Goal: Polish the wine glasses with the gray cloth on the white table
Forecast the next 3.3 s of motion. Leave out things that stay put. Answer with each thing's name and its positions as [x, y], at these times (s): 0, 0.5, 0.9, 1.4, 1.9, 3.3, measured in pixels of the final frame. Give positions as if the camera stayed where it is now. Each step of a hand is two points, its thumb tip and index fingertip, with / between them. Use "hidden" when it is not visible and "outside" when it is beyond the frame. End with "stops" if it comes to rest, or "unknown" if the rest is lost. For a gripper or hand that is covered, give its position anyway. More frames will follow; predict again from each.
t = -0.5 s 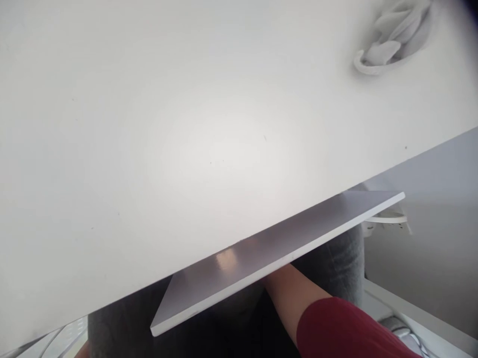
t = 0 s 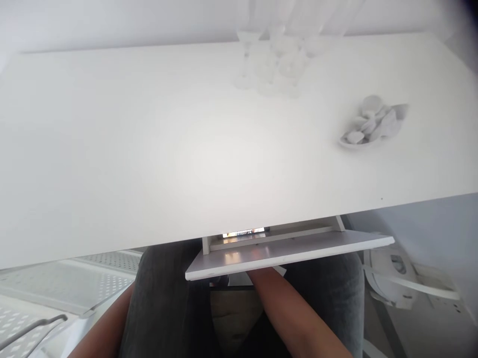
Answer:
smartphone with lit screen: [243, 234] [243, 234] [243, 234] [243, 234] [236, 238] [244, 285]

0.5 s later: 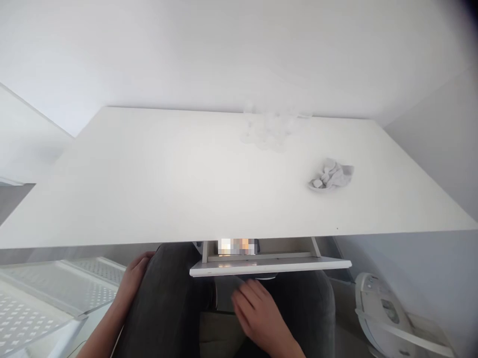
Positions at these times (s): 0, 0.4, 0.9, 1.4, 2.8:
smartphone with lit screen: [238, 247] [238, 247] [238, 247] [233, 253] [236, 276]
left hand: [151, 254]/[158, 256] [155, 320]/[140, 292] [175, 314]/[184, 291] [206, 298]/[214, 276] [180, 347]/[197, 321]
right hand: [240, 299]/[236, 302] [272, 271]/[272, 263] [266, 254]/[267, 258] [240, 252]/[247, 240] [259, 310]/[262, 255]

